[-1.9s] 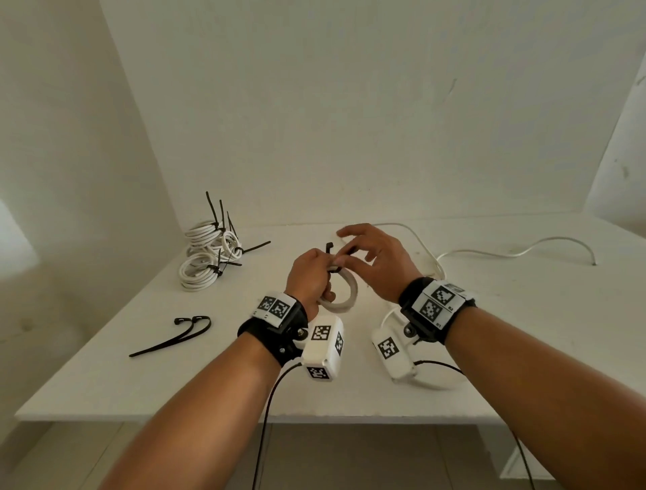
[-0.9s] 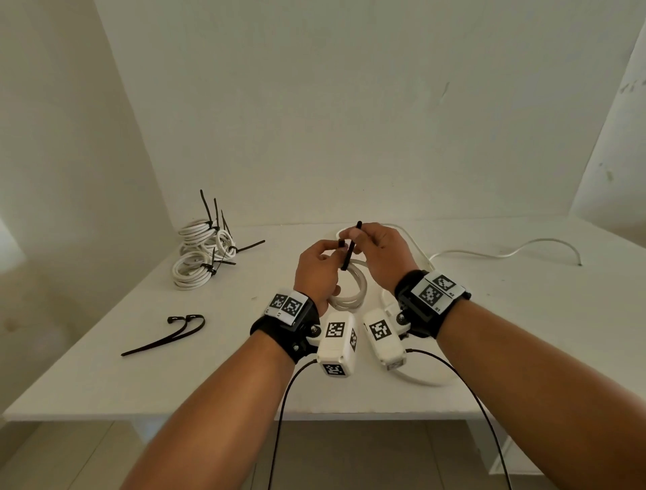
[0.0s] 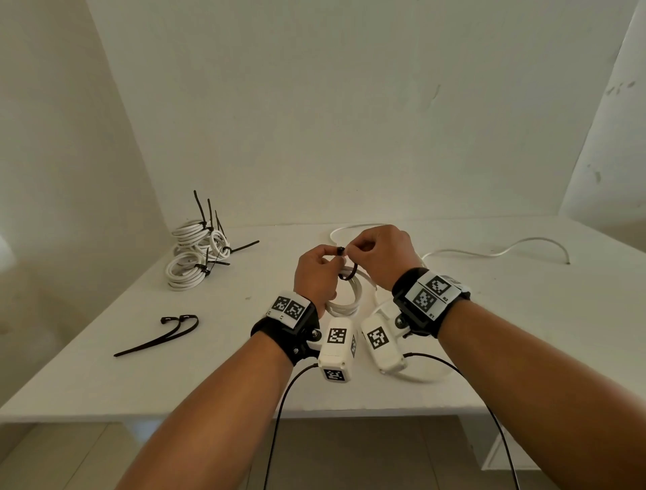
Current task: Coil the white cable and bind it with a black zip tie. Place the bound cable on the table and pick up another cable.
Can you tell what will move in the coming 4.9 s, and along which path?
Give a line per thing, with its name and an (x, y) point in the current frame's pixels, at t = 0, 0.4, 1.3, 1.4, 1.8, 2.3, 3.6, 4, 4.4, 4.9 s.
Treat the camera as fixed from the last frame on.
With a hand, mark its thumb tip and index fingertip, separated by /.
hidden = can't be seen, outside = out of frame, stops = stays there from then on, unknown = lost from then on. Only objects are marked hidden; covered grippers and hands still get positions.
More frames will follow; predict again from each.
white cable: (345, 292) (344, 296) (347, 295) (346, 292) (338, 297) (284, 288) (198, 268) (182, 259) stops
black zip tie: (349, 268) (352, 271) (347, 257) (347, 256) (342, 243) (282, 255) (206, 243) stops
white cable: (419, 379) (419, 379) (419, 379) (419, 379) (419, 379) (419, 379) (419, 379) (419, 379) (419, 379) (408, 241)
left hand: (339, 258)/(344, 255) (344, 256)/(346, 259) (339, 258)/(352, 264) (336, 252)/(347, 267) (333, 258)/(338, 272) (273, 255)/(278, 271) (198, 258)/(190, 251) (185, 223)/(194, 225) (310, 222)/(309, 225) (332, 249)/(327, 250)
right hand: (352, 246)/(349, 255) (354, 251)/(350, 259) (350, 233)/(352, 245) (351, 231)/(354, 243) (336, 236)/(336, 250) (270, 254)/(284, 271) (264, 318)/(298, 275) (282, 307)/(321, 273) (309, 300)/(351, 267) (310, 301)/(353, 264)

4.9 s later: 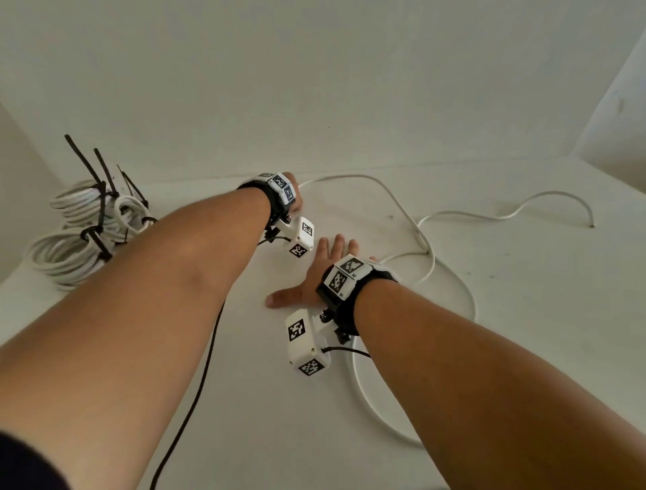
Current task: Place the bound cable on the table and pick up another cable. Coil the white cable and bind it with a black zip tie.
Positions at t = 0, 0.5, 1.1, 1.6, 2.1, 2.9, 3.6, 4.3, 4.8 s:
white cable: (416, 230) (419, 234) (421, 275) outside (226, 297) (462, 412) (429, 424) (382, 315) (388, 345)
left hand: (297, 216)/(291, 216) (254, 172)/(264, 177) (255, 213)/(254, 231) (220, 156)/(249, 181) (229, 182)/(232, 211) (266, 216)/(259, 251) (259, 154)/(270, 173) (323, 204)/(325, 219) (321, 223)/(320, 245)
right hand: (268, 304)/(327, 238) (269, 303)/(327, 240) (317, 212)/(323, 164) (271, 235)/(263, 253) (244, 260)/(255, 270) (277, 216)/(283, 217) (291, 215)/(296, 247) (323, 259)/(332, 265) (338, 219)/(344, 217)

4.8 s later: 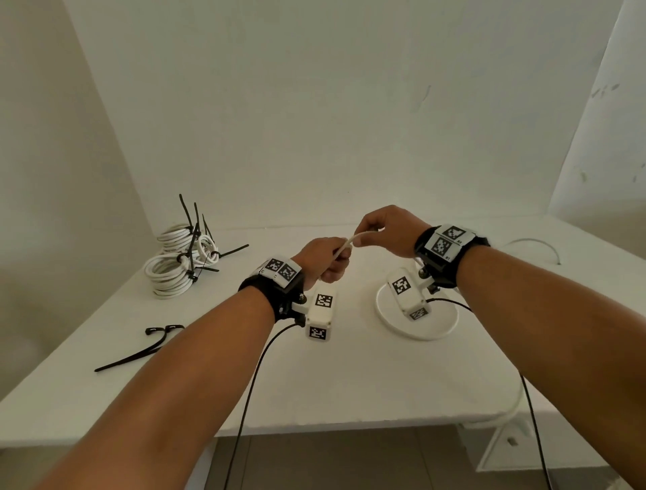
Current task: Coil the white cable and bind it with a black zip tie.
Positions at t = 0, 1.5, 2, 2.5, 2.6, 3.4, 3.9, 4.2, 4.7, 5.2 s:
white cable: (382, 308) (326, 238) (340, 248) (332, 232) (330, 227) (340, 262) (335, 267) (339, 269) (305, 267) (180, 295)
black zip tie: (174, 327) (174, 327) (174, 327) (174, 327) (174, 327) (174, 327) (174, 327) (174, 327) (174, 327) (130, 342)
left hand: (341, 244)/(340, 255) (330, 235)/(324, 251) (331, 241)/(315, 262) (314, 199)/(323, 225) (316, 195)/(326, 216) (341, 235)/(338, 272) (335, 216)/(324, 264) (336, 222)/(333, 255) (297, 234)/(288, 246) (170, 267)/(160, 275)
right hand: (352, 240)/(356, 240) (332, 260)/(334, 265) (353, 241)/(352, 245) (348, 244)/(346, 260) (341, 254)/(346, 270) (330, 269)/(334, 267) (336, 253)/(324, 244) (340, 245)/(333, 237) (305, 249)/(299, 247) (202, 282)/(213, 292)

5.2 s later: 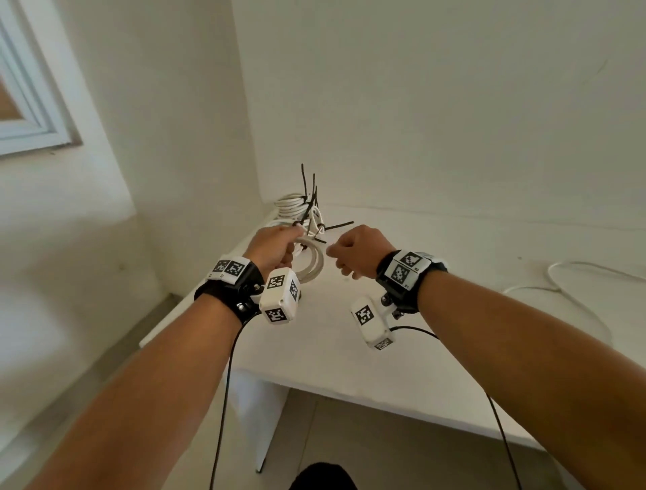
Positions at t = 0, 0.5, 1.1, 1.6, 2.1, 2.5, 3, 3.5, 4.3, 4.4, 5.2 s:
white cable: (306, 260) (249, 267) (332, 262) (475, 284) (488, 302) (470, 270) (467, 298) (465, 302) (461, 288) (462, 291) (460, 297)
black zip tie: (305, 298) (267, 299) (374, 269) (549, 235) (584, 298) (570, 267) (566, 278) (575, 277) (584, 266) (586, 275) (567, 281)
left hand: (300, 232)/(293, 238) (245, 239)/(233, 247) (332, 230)/(320, 236) (480, 242)/(464, 252) (495, 268)/(493, 277) (449, 242)/(452, 249) (466, 268)/(475, 272) (476, 274)/(483, 285) (458, 250)/(473, 266) (459, 254)/(476, 271) (465, 258)/(479, 276)
right hand: (328, 251)/(334, 262) (295, 293)/(304, 283) (390, 251)/(384, 257) (475, 238)/(474, 239) (485, 253)/(495, 254) (474, 289)/(480, 256) (480, 257)/(476, 255) (479, 256)/(471, 249) (490, 233)/(494, 234) (485, 242)/(484, 244) (469, 256)/(486, 251)

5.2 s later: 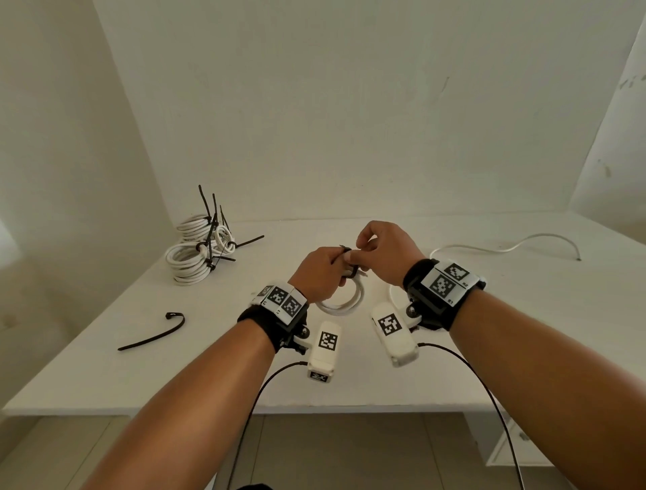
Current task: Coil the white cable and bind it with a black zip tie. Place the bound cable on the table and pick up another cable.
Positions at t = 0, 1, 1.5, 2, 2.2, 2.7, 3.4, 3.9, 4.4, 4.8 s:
white cable: (342, 292) (343, 292) (318, 302) (213, 244) (193, 242) (198, 251) (188, 243) stops
black zip tie: (351, 267) (343, 245) (322, 248) (197, 212) (192, 211) (207, 233) hidden hidden hidden hidden
white cable: (477, 249) (477, 249) (477, 249) (477, 249) (477, 249) (477, 249) (477, 249) (461, 276) (446, 247) (395, 228)
left hand: (343, 256)/(356, 271) (338, 248)/(346, 275) (319, 257)/(323, 281) (204, 228)/(221, 222) (192, 231)/(198, 218) (201, 251)/(200, 243) (288, 241)/(297, 240) (384, 303)/(401, 303) (392, 267)/(390, 277) (365, 236)/(366, 255)
right hand: (344, 254)/(358, 248) (337, 239)/(337, 250) (316, 244)/(319, 254) (272, 292)/(302, 272) (262, 303)/(300, 270) (267, 306)/(301, 270) (403, 253)/(411, 249) (505, 303)/(531, 291) (436, 263)/(444, 236) (396, 222)/(392, 230)

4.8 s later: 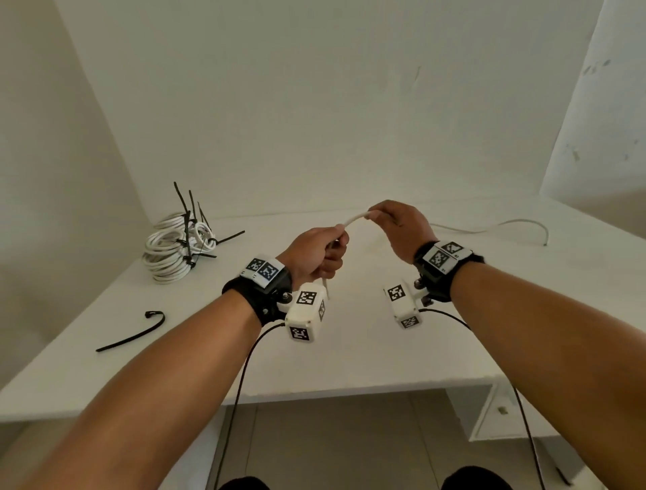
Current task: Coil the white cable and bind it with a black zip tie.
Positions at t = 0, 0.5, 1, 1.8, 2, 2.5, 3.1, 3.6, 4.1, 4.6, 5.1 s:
white cable: (363, 214) (430, 229) (433, 238) (345, 247) (411, 257) (338, 216) (436, 231) (341, 252) (347, 226) (334, 234) (347, 256)
left hand: (341, 225)/(341, 243) (348, 198)/(353, 214) (332, 203)/(336, 217) (341, 223)/(338, 261) (339, 218)/(332, 250) (337, 184)/(338, 207) (334, 232)/(331, 249) (339, 229)/(328, 262) (333, 197)/(329, 234) (328, 186)/(336, 213) (341, 235)/(335, 266)
right hand: (371, 210)/(368, 219) (358, 237)/(363, 256) (344, 257)/(354, 270) (346, 229)/(352, 232) (347, 218)/(348, 224) (336, 236)/(340, 266) (333, 260)/(335, 269) (345, 237)/(346, 239) (349, 219)/(354, 244) (333, 247)/(325, 265) (343, 257)/(345, 261)

